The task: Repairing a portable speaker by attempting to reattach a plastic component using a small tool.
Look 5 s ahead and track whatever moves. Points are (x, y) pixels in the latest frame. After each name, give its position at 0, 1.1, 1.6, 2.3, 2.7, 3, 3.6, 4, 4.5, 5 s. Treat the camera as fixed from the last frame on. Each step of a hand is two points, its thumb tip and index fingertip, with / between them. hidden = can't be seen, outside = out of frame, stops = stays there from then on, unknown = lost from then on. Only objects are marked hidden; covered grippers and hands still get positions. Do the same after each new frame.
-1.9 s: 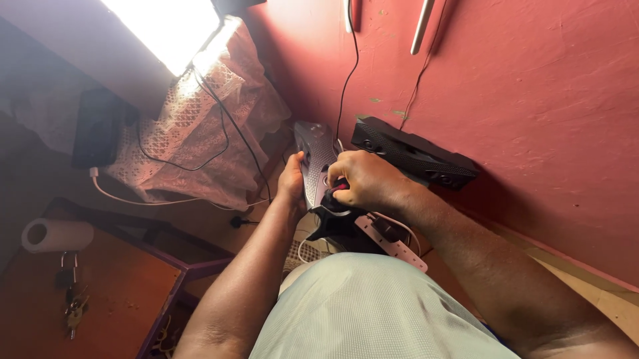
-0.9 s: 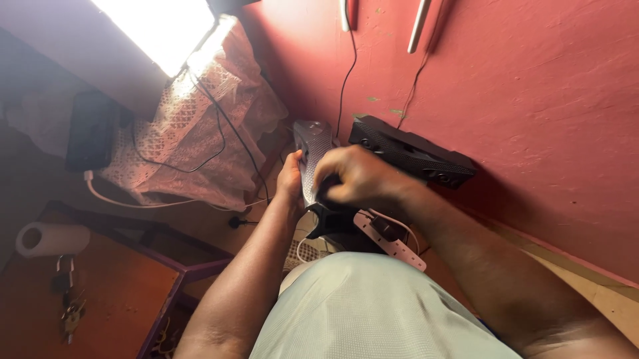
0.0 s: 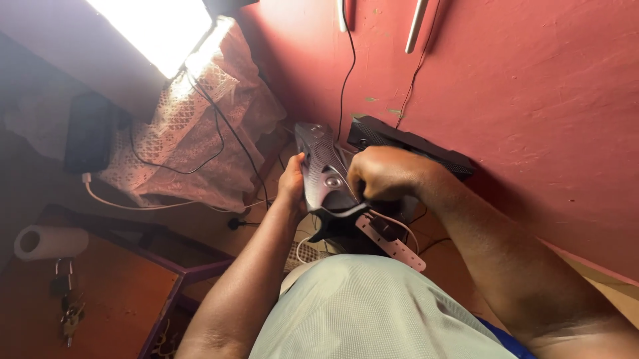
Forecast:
dark cloth with red trim: (371, 199) (356, 195) (350, 188) (338, 181) (345, 185) (354, 196) (360, 188) (366, 175) (380, 178) (344, 169)
right hand: (370, 197)/(352, 202) (359, 202)/(351, 193) (349, 196)/(347, 184) (333, 193)/(333, 180) (352, 183)/(339, 181) (363, 198)/(343, 201) (366, 188)/(347, 189) (364, 167)/(349, 161) (374, 167)/(358, 167) (329, 171)/(332, 160)

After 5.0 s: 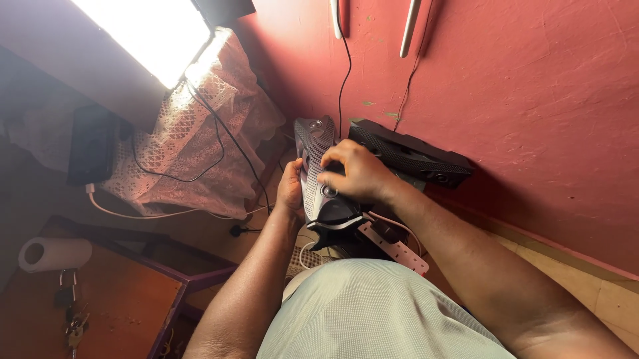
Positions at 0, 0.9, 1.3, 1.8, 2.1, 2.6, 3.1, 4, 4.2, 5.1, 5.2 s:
dark cloth with red trim: (338, 172) (334, 172) (333, 168) (332, 169) (331, 173) (337, 173) (358, 189) (336, 170) (333, 188) (343, 188) (335, 189)
right hand: (324, 174)/(327, 163) (336, 172)/(329, 165) (334, 175)/(326, 169) (334, 165)/(323, 158) (329, 180)/(321, 167) (340, 170)/(327, 162) (357, 181)/(345, 180) (340, 173)/(331, 165) (336, 185)/(321, 180) (344, 186)/(330, 180) (342, 184)/(327, 179)

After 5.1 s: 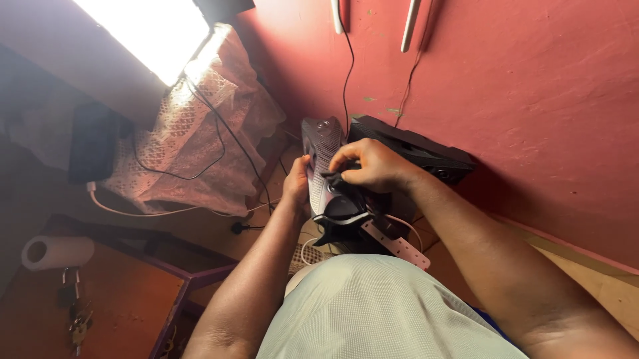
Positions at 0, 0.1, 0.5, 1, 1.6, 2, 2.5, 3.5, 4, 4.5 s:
dark cloth with red trim: (344, 184) (337, 186) (337, 186) (352, 188) (359, 167) (350, 201) (356, 196) (346, 197) (341, 190) (344, 195)
right hand: (346, 183)/(332, 177) (344, 181)/(329, 176) (344, 183)/(330, 178) (353, 185)/(337, 182) (360, 166)/(349, 159) (351, 191)/(342, 193) (355, 184)/(345, 184) (350, 189)/(334, 189) (346, 183)/(329, 182) (351, 194)/(337, 195)

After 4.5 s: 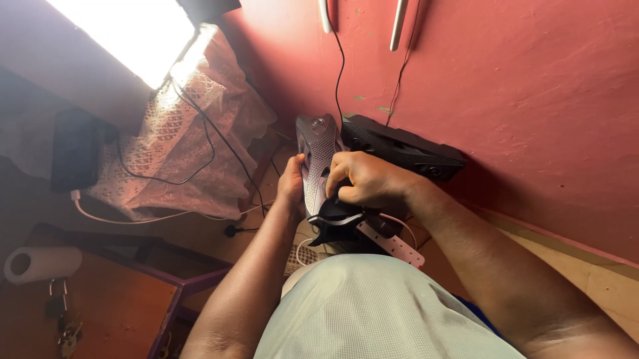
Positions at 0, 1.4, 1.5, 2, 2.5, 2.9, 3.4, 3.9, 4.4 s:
dark cloth with red trim: (339, 195) (339, 198) (339, 198) (352, 196) (340, 177) (355, 195) (359, 169) (341, 200) (352, 195)
right hand: (346, 194)/(332, 196) (350, 195)/(338, 195) (345, 195)/(332, 196) (358, 194)/(344, 196) (346, 174)/(334, 171) (355, 203)/(344, 195) (357, 173)/(347, 163) (346, 207)/(328, 208) (358, 200)/(348, 195)

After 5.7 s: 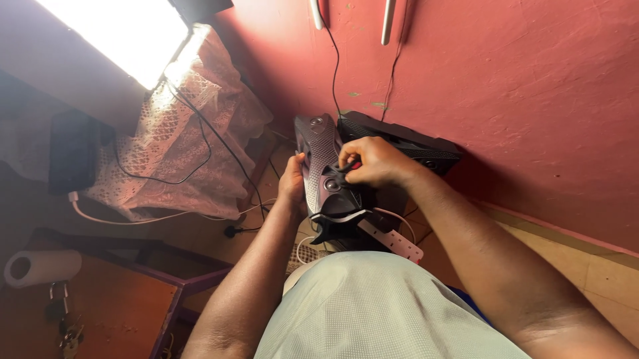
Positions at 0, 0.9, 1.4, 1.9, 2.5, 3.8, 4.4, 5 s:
grey patterned speaker with star-shaped base: (324, 177) (323, 176) (321, 157) (321, 155) (316, 164) (308, 173) (316, 173) (321, 172)
dark cloth with red trim: (347, 171) (359, 184) (311, 193) (306, 190) (322, 192) (331, 158) (346, 150) (339, 147)
left hand: (302, 153)/(327, 154) (298, 151)/(322, 152) (298, 149)/(313, 146) (301, 149)/(315, 152) (301, 148)/(320, 145) (287, 155)/(312, 150) (300, 156)/(323, 160) (306, 145)/(326, 154)
right hand: (351, 184)/(347, 174) (366, 196)/(358, 188) (317, 193)/(304, 191) (316, 189)/(300, 181) (328, 200)/(318, 197) (329, 169)/(324, 154) (336, 156)/(342, 143) (332, 153)/(335, 140)

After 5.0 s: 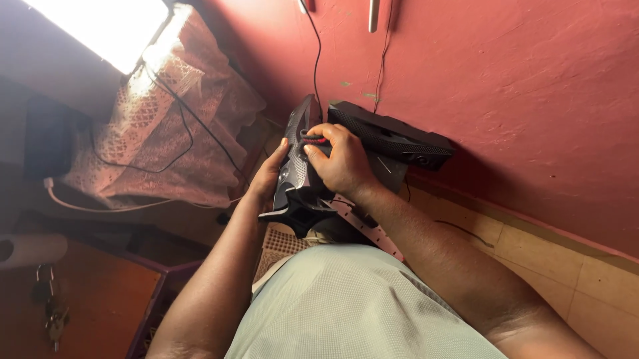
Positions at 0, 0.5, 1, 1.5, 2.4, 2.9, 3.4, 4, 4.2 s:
grey patterned speaker with star-shaped base: (301, 168) (295, 167) (291, 171) (287, 176) (286, 171) (286, 171) (288, 170) (288, 169) (294, 168)
dark cloth with red trim: (316, 143) (311, 164) (304, 174) (298, 182) (288, 191) (289, 194) (299, 186) (305, 181) (310, 147)
left hand: (285, 140)/(306, 149) (278, 144)/(299, 152) (274, 151)/(293, 162) (272, 156)/(289, 169) (269, 154)/(290, 169) (272, 152)/(296, 164) (275, 153)/(296, 168) (266, 154)/(294, 163) (274, 154)/(300, 163)
right hand: (308, 148)/(311, 135) (301, 170)/(299, 157) (293, 178)/(289, 166) (294, 185)/(285, 174) (287, 198)/(280, 185) (288, 198)/(282, 186) (294, 196)/(288, 183) (299, 190)/(295, 177) (303, 157)/(308, 142)

